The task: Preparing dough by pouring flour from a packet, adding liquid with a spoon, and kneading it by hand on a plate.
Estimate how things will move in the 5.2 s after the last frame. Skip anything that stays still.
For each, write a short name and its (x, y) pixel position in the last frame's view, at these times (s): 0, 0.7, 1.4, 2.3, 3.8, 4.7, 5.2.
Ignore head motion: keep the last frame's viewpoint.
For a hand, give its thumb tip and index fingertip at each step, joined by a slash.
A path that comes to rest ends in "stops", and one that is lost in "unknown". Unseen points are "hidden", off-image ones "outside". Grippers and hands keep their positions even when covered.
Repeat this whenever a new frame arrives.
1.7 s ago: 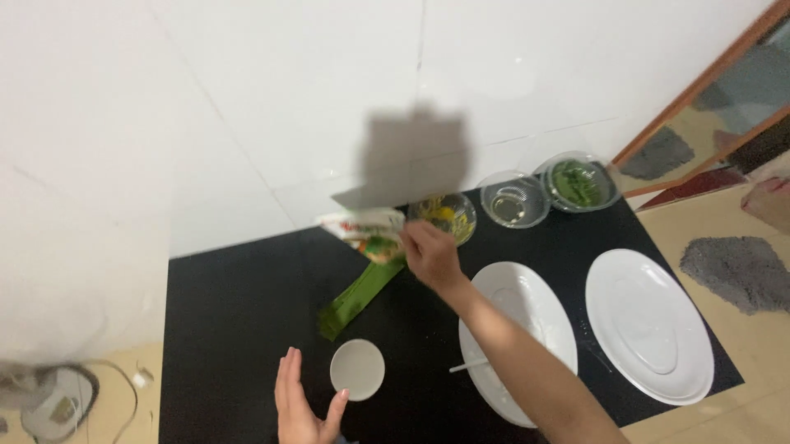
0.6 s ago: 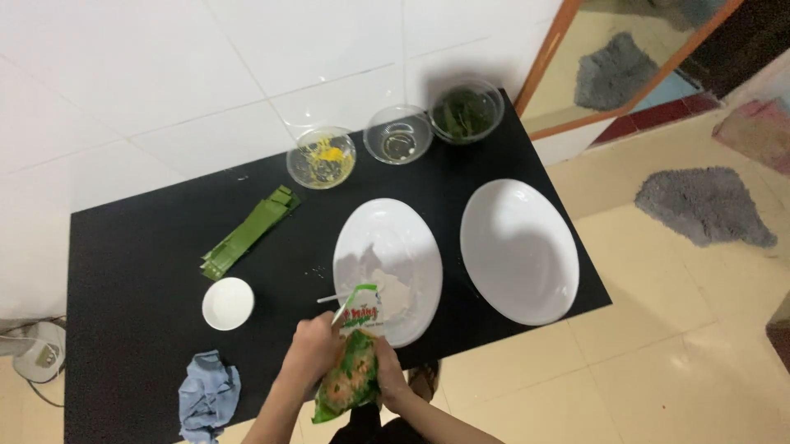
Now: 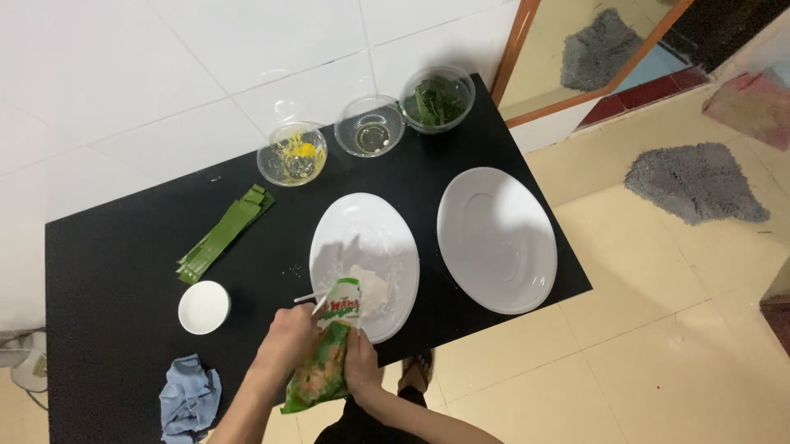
green and white flour packet: (325, 349) (330, 349) (320, 367) (282, 334) (244, 293) (186, 148) (180, 152)
white plastic spoon: (314, 296) (314, 296) (314, 296) (314, 296) (314, 296) (314, 296) (329, 287)
left hand: (317, 320)/(312, 325) (317, 324)/(317, 327) (308, 356)/(299, 355) (238, 347)/(247, 334) (185, 302)/(192, 288) (140, 129)/(140, 131) (289, 286)/(292, 280)
right hand: (356, 327)/(346, 329) (364, 328)/(353, 332) (344, 342)/(335, 354) (312, 317)/(307, 321) (263, 283)/(262, 272) (257, 187)/(269, 171) (402, 274)/(424, 264)

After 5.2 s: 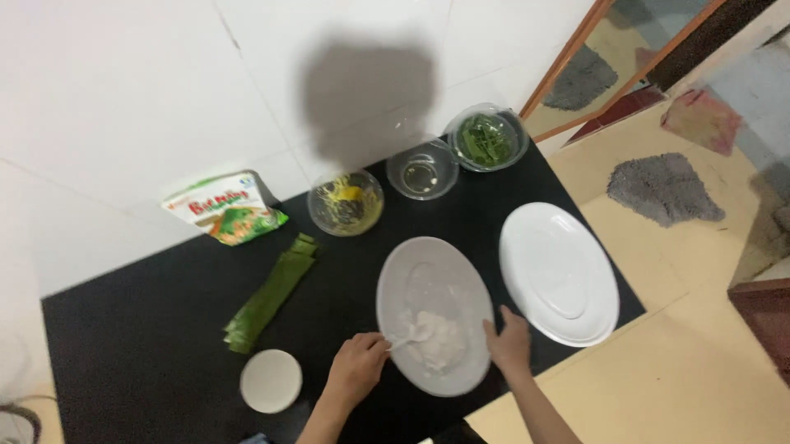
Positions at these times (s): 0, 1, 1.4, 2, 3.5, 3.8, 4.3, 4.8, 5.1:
white plastic spoon: (405, 340) (389, 330) (410, 351) (383, 338) (392, 346) (405, 360) (365, 344) (409, 352) (398, 355)
white oval plate: (434, 316) (426, 328) (419, 330) (415, 326) (407, 327) stops
white dough: (437, 340) (429, 350) (425, 354) (420, 352) (415, 351) (420, 358) stops
left hand: (387, 353)/(387, 345) (376, 351)/(387, 338) (404, 367)/(417, 358) (374, 363)/(381, 353) (389, 368)/(392, 362) (401, 385)/(406, 383) (361, 368)/(363, 374) (403, 371)/(408, 371) (389, 378)/(399, 369)
right hand: (487, 322)/(502, 307) (485, 334)/(480, 318) (480, 336)/(475, 322) (469, 338)/(469, 332) (457, 354)/(458, 346) (459, 359)/(461, 350) (458, 357)/(458, 350) stops

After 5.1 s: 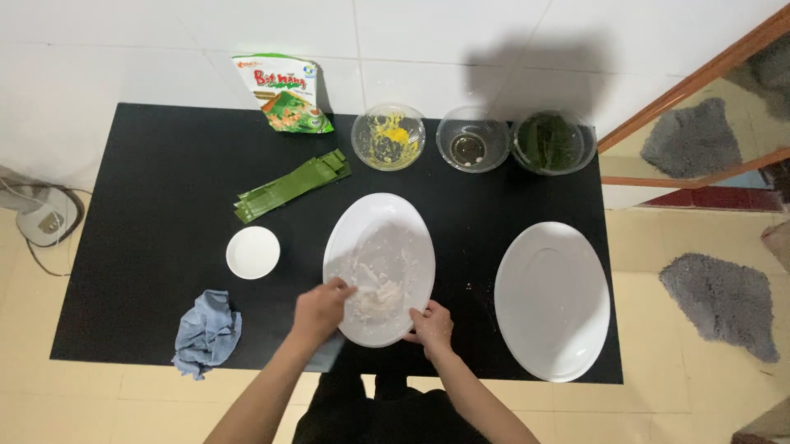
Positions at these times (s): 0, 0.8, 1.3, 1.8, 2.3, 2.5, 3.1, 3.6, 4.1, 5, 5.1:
white plastic spoon: (362, 290) (376, 291) (354, 292) (343, 292) (290, 276) (271, 276) (312, 288) (321, 288) (339, 290) (329, 298) (336, 301)
white oval plate: (379, 269) (371, 267) (373, 264) (370, 264) (358, 268) (348, 271) (341, 268) (339, 265) (349, 273) (355, 278) (355, 278)
white dough: (377, 298) (375, 301) (367, 296) (362, 295) (345, 298) (345, 298) (338, 297) (339, 293) (351, 301) (356, 309) (357, 308)
left hand: (339, 294)/(352, 293) (358, 291)/(359, 294) (328, 293)/(342, 296) (316, 294)/(334, 293) (282, 286)/(287, 279) (260, 285)/(263, 277) (301, 290)/(297, 300) (298, 304)/(310, 297) (321, 305)/(329, 298) (306, 311)/(313, 305) (317, 315)/(326, 301)
right hand: (412, 308)/(417, 304) (400, 308)/(407, 305) (397, 308)/(405, 306) (395, 311)/(405, 307) (383, 313)/(393, 311) (370, 315)/(380, 311) (361, 315)/(370, 312) (361, 310)/(370, 306) (380, 314)/(386, 311) (389, 319)/(394, 314) (390, 318)/(394, 314)

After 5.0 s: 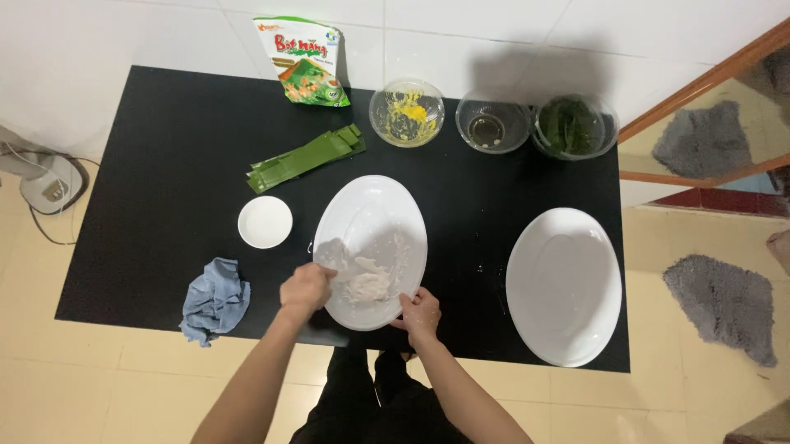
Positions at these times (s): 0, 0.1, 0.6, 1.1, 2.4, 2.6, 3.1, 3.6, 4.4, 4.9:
white plastic spoon: (342, 271) (349, 275) (371, 287) (365, 284) (377, 274) (367, 265) (371, 275) (386, 279) (390, 252) (388, 231)
white oval plate: (370, 253) (370, 252) (370, 254) (369, 254) (378, 238) (384, 235) (390, 234) (399, 230) stops
white dough: (368, 285) (369, 284) (376, 285) (376, 284) (383, 272) (386, 270) (390, 270) (398, 264) (401, 256) (396, 257)
left hand: (319, 283)/(326, 278) (329, 288)/(339, 275) (351, 301)/(363, 294) (336, 288)/(352, 287) (354, 283)/(365, 279) (341, 276)/(354, 274) (355, 285)/(360, 276) (379, 289)/(377, 278) (363, 254)/(377, 253) (369, 240)/(376, 230)
right hand: (403, 294)/(408, 291) (403, 294)/(407, 290) (404, 295)/(409, 291) (407, 293)/(410, 289) (413, 277)/(417, 273) (419, 273)/(424, 270) (424, 274)/(427, 271) (427, 273)/(433, 270) (434, 267)/(439, 262) (434, 268)/(436, 264)

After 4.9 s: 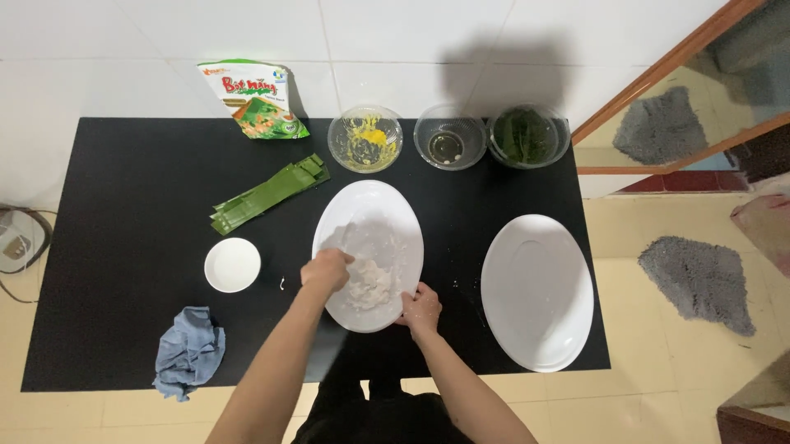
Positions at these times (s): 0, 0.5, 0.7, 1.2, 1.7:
white plastic spoon: (358, 259) (377, 285) (368, 290) (323, 267) (346, 295)
left hand: (340, 271)/(346, 259) (355, 295)/(370, 290) (344, 304)/(361, 297) (300, 292)/(311, 280) (327, 310)/(339, 299)

